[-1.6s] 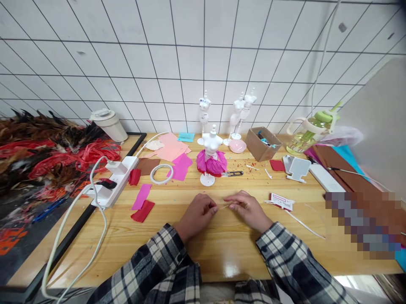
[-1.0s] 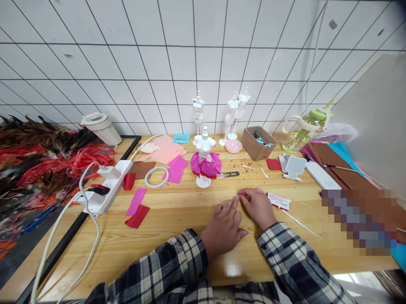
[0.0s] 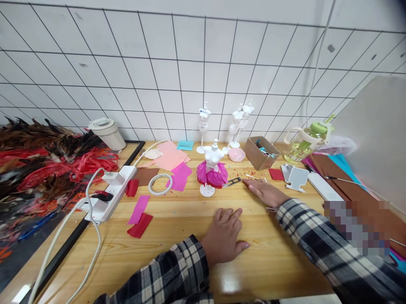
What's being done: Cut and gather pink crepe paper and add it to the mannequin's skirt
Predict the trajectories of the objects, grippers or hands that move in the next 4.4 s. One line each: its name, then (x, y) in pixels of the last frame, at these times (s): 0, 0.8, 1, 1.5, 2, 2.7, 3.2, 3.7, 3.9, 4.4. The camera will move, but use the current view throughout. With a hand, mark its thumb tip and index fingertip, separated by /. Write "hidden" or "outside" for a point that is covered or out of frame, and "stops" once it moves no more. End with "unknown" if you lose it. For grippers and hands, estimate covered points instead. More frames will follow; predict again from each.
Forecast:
black thread snips: (233, 182) (233, 182) (233, 182) (234, 178) (247, 180) (275, 186) stops
white paper scrap: (265, 180) (265, 180) (265, 180) (265, 180) (265, 180) (231, 178) (232, 182) (232, 182) (232, 182) (230, 180)
thin white paper scrap: (251, 177) (251, 177) (251, 177) (251, 177) (251, 177) (230, 177) (231, 184) (231, 184) (231, 184) (229, 181)
tiny red paper clippings: (250, 173) (237, 172) (234, 172) (233, 175) (231, 182) stops
right hand: (249, 187)/(242, 182) (241, 164)/(239, 162) (238, 167)/(238, 164) (236, 179)/(233, 179) (255, 181)/(258, 172) (231, 166)/(226, 164) (241, 170)/(234, 166) (233, 162)/(228, 160) (231, 172)/(230, 165) (227, 180)/(226, 181)

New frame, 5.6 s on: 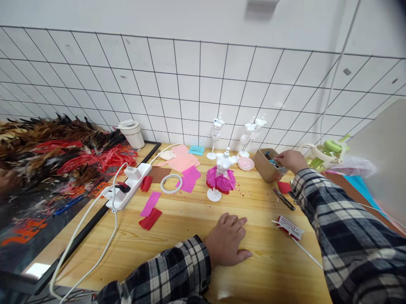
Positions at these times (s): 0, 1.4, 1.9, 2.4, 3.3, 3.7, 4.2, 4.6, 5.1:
black thread snips: (284, 199) (295, 197) (291, 199) stops
right hand: (276, 159)/(276, 159) (293, 201)/(301, 205) (264, 186)/(276, 188) (239, 181)/(242, 176) unknown

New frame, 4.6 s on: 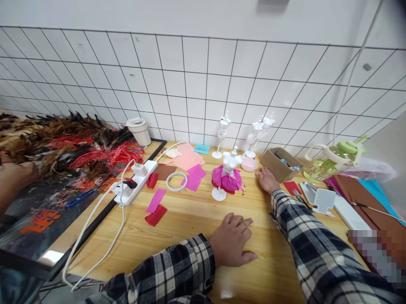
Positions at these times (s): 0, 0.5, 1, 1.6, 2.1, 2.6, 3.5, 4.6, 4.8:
tiny red paper clippings: (244, 190) (242, 191) (243, 191) (238, 195) (244, 187) (251, 175) (292, 156) hidden hidden
right hand: (260, 172)/(263, 170) (243, 191)/(239, 184) (248, 197)/(251, 183) (235, 193)/(236, 178) (238, 187)/(234, 188) (252, 175)/(250, 176) (292, 159)/(290, 156) unknown

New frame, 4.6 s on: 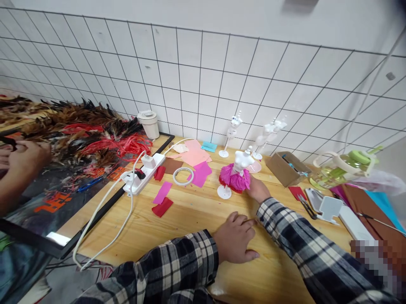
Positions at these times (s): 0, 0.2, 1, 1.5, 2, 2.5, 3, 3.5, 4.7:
left hand: (261, 259)/(254, 234) (261, 259)/(254, 234) (260, 259)/(253, 235) (261, 259)/(254, 234) (261, 258)/(254, 234) (261, 259)/(254, 234) (243, 240)/(242, 230) (215, 217)/(214, 218) (211, 214)/(209, 218)

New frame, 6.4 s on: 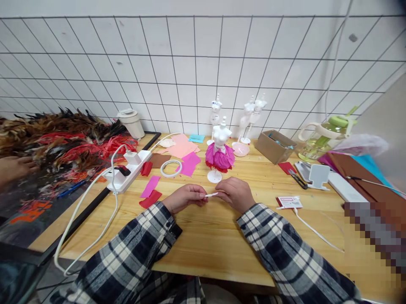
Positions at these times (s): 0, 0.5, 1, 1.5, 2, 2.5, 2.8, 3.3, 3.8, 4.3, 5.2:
white double-sided tape strip: (211, 195) (215, 191) (213, 188) (213, 193) (212, 192) (209, 192) (211, 191) (213, 192) (222, 185) (226, 183) (263, 158)
left hand: (207, 197)/(207, 199) (218, 190)/(217, 192) (212, 191)/(213, 193) (213, 196)/(214, 198) (212, 193)/(211, 197) (208, 193)/(209, 195) (211, 193)/(211, 196) (212, 193)/(212, 195) (207, 188)/(204, 189) (201, 185)/(198, 184) (198, 185)/(196, 185)
right hand: (214, 194)/(216, 191) (221, 190)/(218, 188) (216, 191)/(214, 188) (216, 195)/(215, 196) (214, 192)/(212, 195) (213, 195)/(208, 193) (212, 193)/(210, 193) (213, 193)/(214, 194) (222, 185)/(224, 186) (228, 183)/(230, 183) (293, 136)/(292, 135)

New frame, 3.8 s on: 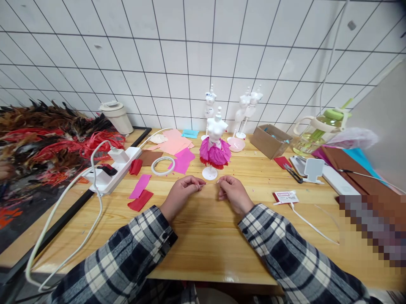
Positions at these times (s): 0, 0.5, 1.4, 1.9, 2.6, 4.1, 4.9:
white double-sided tape strip: (217, 182) (222, 180) (260, 153) stops
left hand: (201, 187)/(198, 188) (194, 183)/(192, 183) (192, 184)/(190, 184) (195, 188)/(193, 188) (196, 182)/(197, 184) (244, 214)/(245, 204) (243, 210)/(241, 202)
right hand: (217, 182)/(219, 183) (224, 180)/(226, 180) (290, 130)/(288, 129) (207, 198)/(203, 185) (214, 189)/(212, 190) (245, 185)/(242, 187) (305, 195)/(302, 193)

